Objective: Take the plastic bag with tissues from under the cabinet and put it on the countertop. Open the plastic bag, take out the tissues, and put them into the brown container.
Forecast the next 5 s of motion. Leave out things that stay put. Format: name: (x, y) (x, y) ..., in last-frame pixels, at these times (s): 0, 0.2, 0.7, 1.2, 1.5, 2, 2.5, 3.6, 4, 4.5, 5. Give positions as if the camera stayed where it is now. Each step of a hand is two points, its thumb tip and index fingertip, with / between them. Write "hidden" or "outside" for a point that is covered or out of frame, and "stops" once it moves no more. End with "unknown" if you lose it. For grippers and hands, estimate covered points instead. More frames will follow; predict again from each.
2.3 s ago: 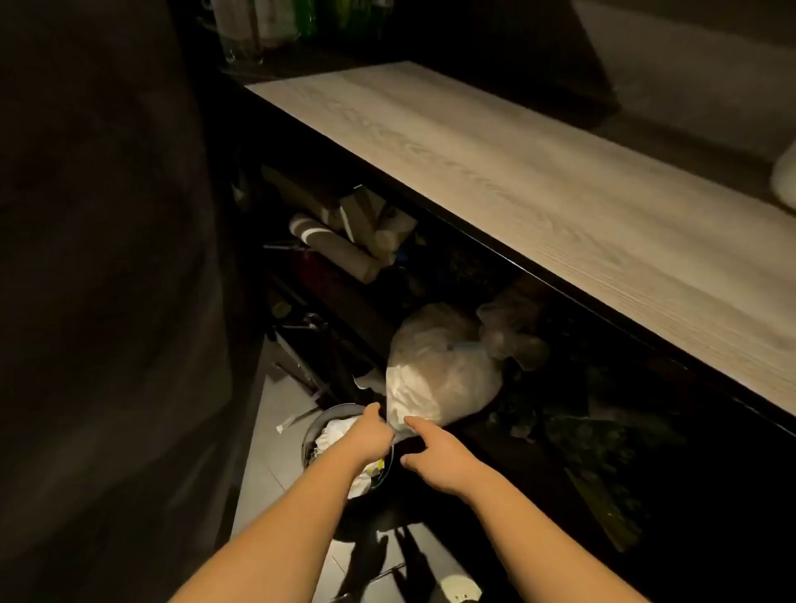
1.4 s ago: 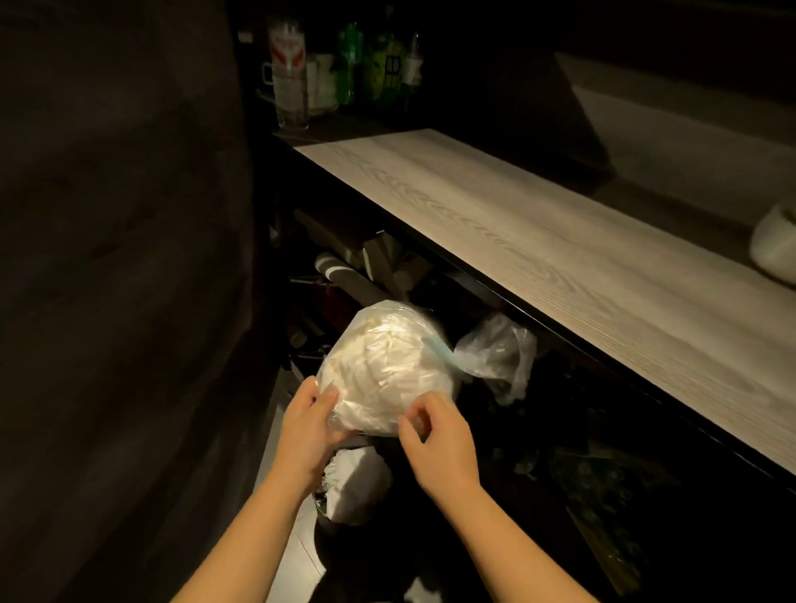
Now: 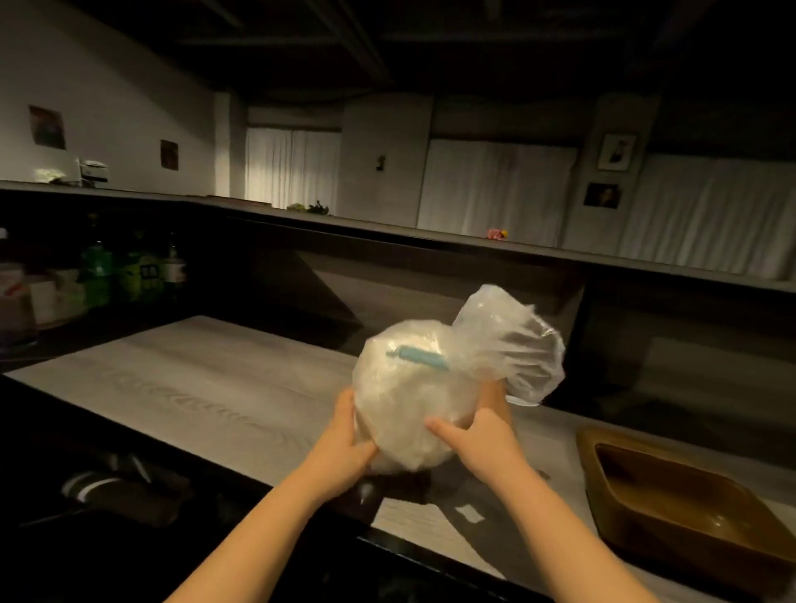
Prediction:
clear plastic bag of tissues: (417, 392) (434, 411) (433, 419) (437, 421) (457, 435) (466, 431) (458, 418) (459, 397) stops
light blue bag clip: (420, 357) (453, 373) (440, 366) (449, 372) (463, 382) (468, 369) (450, 370) (666, 406) (649, 399) (648, 403) (647, 407)
left hand: (403, 434)/(382, 383) (389, 455)/(386, 397) (446, 363)/(413, 315) (443, 359)/(445, 360) (457, 367)/(459, 372) (448, 351)/(450, 364) (426, 342)/(426, 343) (670, 400)/(663, 385) (634, 384)/(631, 379) (643, 395)/(640, 396) (710, 342)/(701, 358)
right hand: (419, 417)/(462, 388) (452, 434)/(497, 384) (450, 403)/(446, 383) (451, 382)/(455, 365) (465, 390)/(467, 377) (469, 375)/(468, 375) (464, 377)/(459, 372) (691, 423)/(675, 396) (668, 409)/(651, 391) (657, 420)/(673, 426) (645, 367)/(644, 361)

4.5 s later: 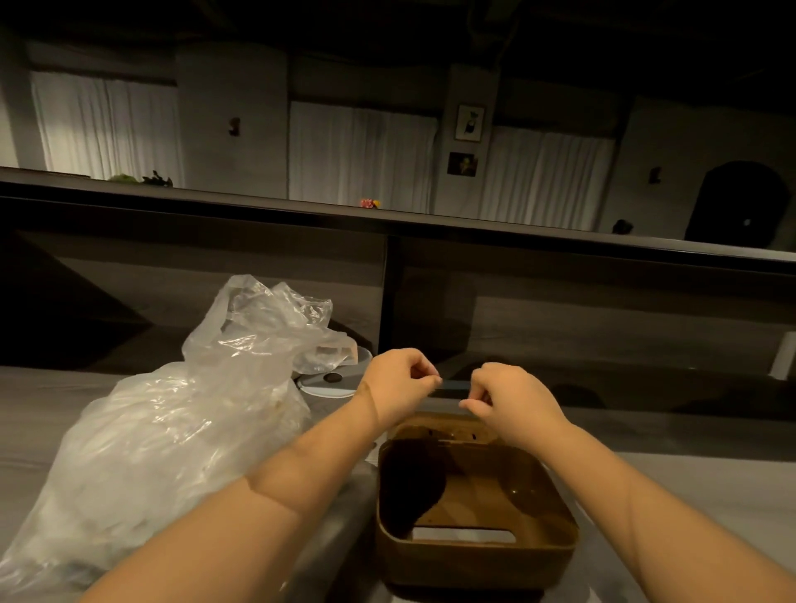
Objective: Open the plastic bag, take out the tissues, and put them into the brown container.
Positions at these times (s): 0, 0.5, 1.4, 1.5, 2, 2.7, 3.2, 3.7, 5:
clear plastic bag of tissues: (174, 441) (174, 441) (175, 447) (177, 444) (222, 405) (175, 451) (159, 446) (163, 451) (192, 448)
left hand: (440, 374)/(438, 376) (447, 318)/(434, 344) outside outside/(4, 462) (183, 464)/(233, 403) (9, 547)/(6, 546) outside outside/(93, 341) (105, 378)/(135, 343)
right hand: (456, 399)/(470, 404) (403, 355)/(395, 349) (240, 410)/(235, 423) (263, 412)/(248, 389) (278, 414)/(219, 400) (266, 458)/(150, 408) (239, 480)/(269, 459) (240, 468)/(232, 325) (266, 371)/(250, 364)

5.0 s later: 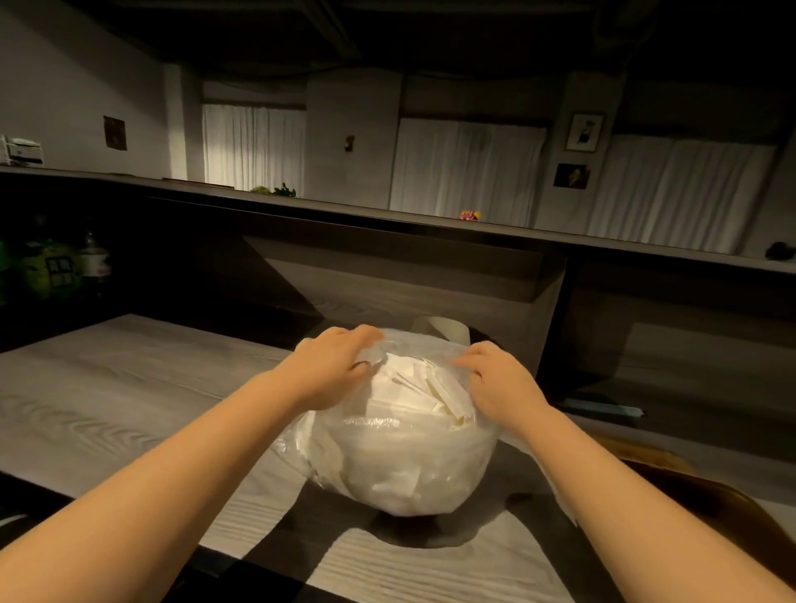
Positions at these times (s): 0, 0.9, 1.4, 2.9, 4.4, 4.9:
clear plastic bag of tissues: (400, 425) (394, 390) stops
stack of white tissues: hidden hidden (437, 363) (516, 414) (541, 455) (531, 477)
left hand: (369, 359)/(380, 335) (382, 474)/(398, 459) (416, 445)/(422, 430) (432, 463)/(439, 432) (536, 432)/(548, 426) (543, 446)/(551, 440)
right hand: (471, 370)/(451, 362) (468, 386)/(456, 365) (440, 364)/(444, 377) (521, 424)/(532, 409) (556, 393)/(554, 397) (556, 406)/(551, 406)

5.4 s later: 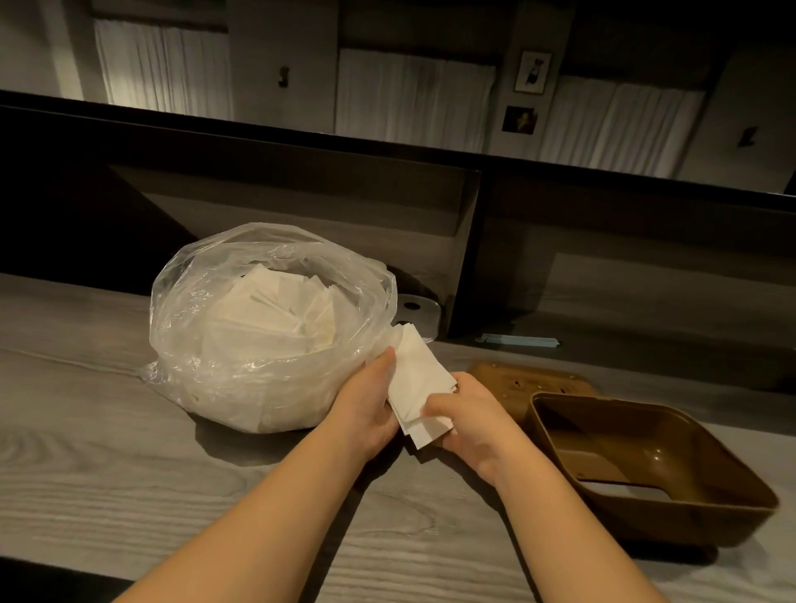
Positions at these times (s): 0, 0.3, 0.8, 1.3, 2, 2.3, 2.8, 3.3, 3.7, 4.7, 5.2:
stack of white tissues: (419, 385) (417, 388) (429, 384) (430, 387) (430, 386) (421, 409) (428, 423) (423, 420) (425, 417) (422, 405) (420, 429)
left hand: (399, 350)/(411, 353) (393, 359)/(401, 361) (398, 360)/(404, 361) (375, 343)/(430, 353) (420, 371)/(410, 347) (400, 418)/(402, 369) (398, 419)/(399, 352) (407, 430)/(413, 370) (413, 440)/(399, 346) (428, 401)/(446, 397) (429, 421)/(448, 403)
right hand: (414, 410)/(426, 381) (436, 417)/(430, 390) (498, 353)/(515, 332) (463, 373)/(471, 358) (449, 392)/(459, 371) (439, 417)/(451, 381) (440, 421)/(455, 384) (424, 439)/(441, 388) (441, 423)/(456, 380) (424, 409)/(430, 391) (420, 416)/(435, 395)

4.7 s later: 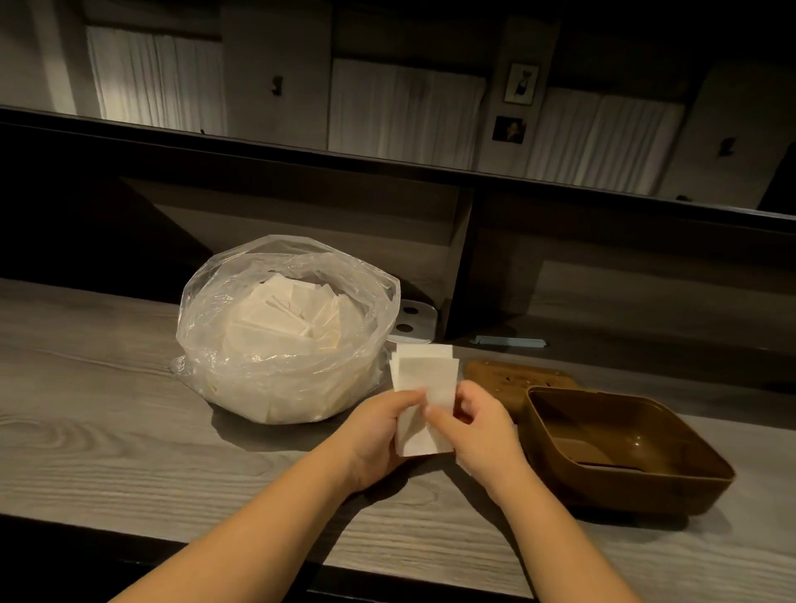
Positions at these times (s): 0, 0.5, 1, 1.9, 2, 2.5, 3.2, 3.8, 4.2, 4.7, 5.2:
stack of white tissues: (424, 398) (423, 420) (427, 431) (426, 409) (433, 416) (471, 401) (604, 425) (542, 429) stops
left hand: (430, 393)/(445, 390) (431, 410)/(447, 395) (443, 411)/(455, 413) (404, 397)/(407, 385) (408, 407)/(409, 384) (453, 398)/(461, 379) (565, 441)/(563, 439) (532, 422)/(528, 398) (403, 321)/(417, 307) (203, 305)/(221, 284) (225, 315)/(243, 296)
right hand: (426, 400)/(431, 384) (423, 406)/(436, 387) (455, 374)/(454, 362) (455, 402)/(459, 384) (449, 411)/(456, 390) (460, 365)/(455, 310) (586, 432)/(573, 413) (543, 400)/(550, 391) (398, 334)/(398, 342) (257, 320)/(290, 287) (252, 350)/(275, 323)

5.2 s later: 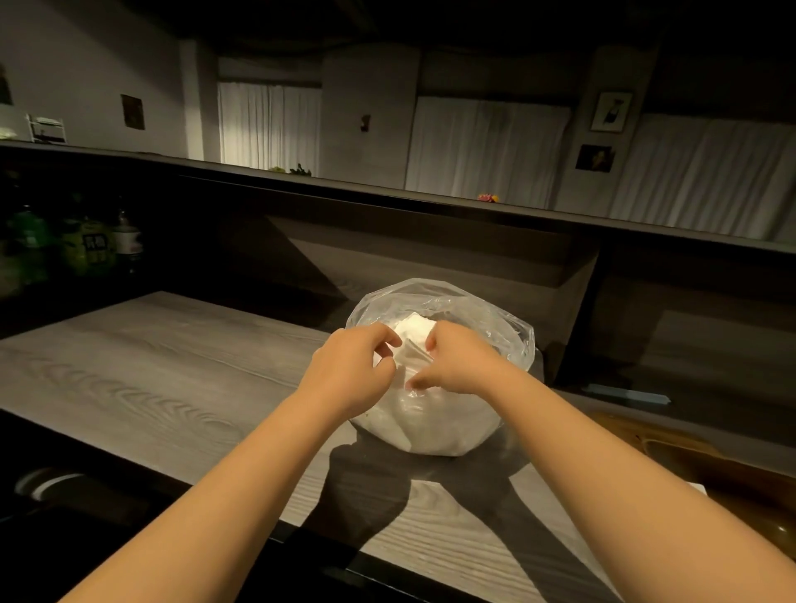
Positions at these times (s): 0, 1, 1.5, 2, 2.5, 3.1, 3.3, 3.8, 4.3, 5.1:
bunch of white tissues: (414, 344) (563, 370) (565, 419) (568, 427) (590, 410) (575, 418) (569, 419) (574, 401) (586, 419) (563, 455)
left hand: (389, 351)/(401, 334) (513, 357)/(547, 359) (517, 378)/(547, 392) (554, 410)/(557, 410) (550, 417)/(545, 399) (556, 399)/(557, 388) (529, 389)/(543, 386) (524, 387)/(521, 381) (543, 415)/(551, 415) (539, 405)/(557, 429)
right hand: (406, 383)/(425, 360) (579, 371)/(576, 353) (596, 420)/(590, 389) (582, 419)/(589, 394) (611, 405)/(621, 388) (591, 418)/(605, 403) (591, 409)/(603, 404) (613, 398)/(631, 394) (626, 392)/(642, 389) (575, 417)/(587, 414)

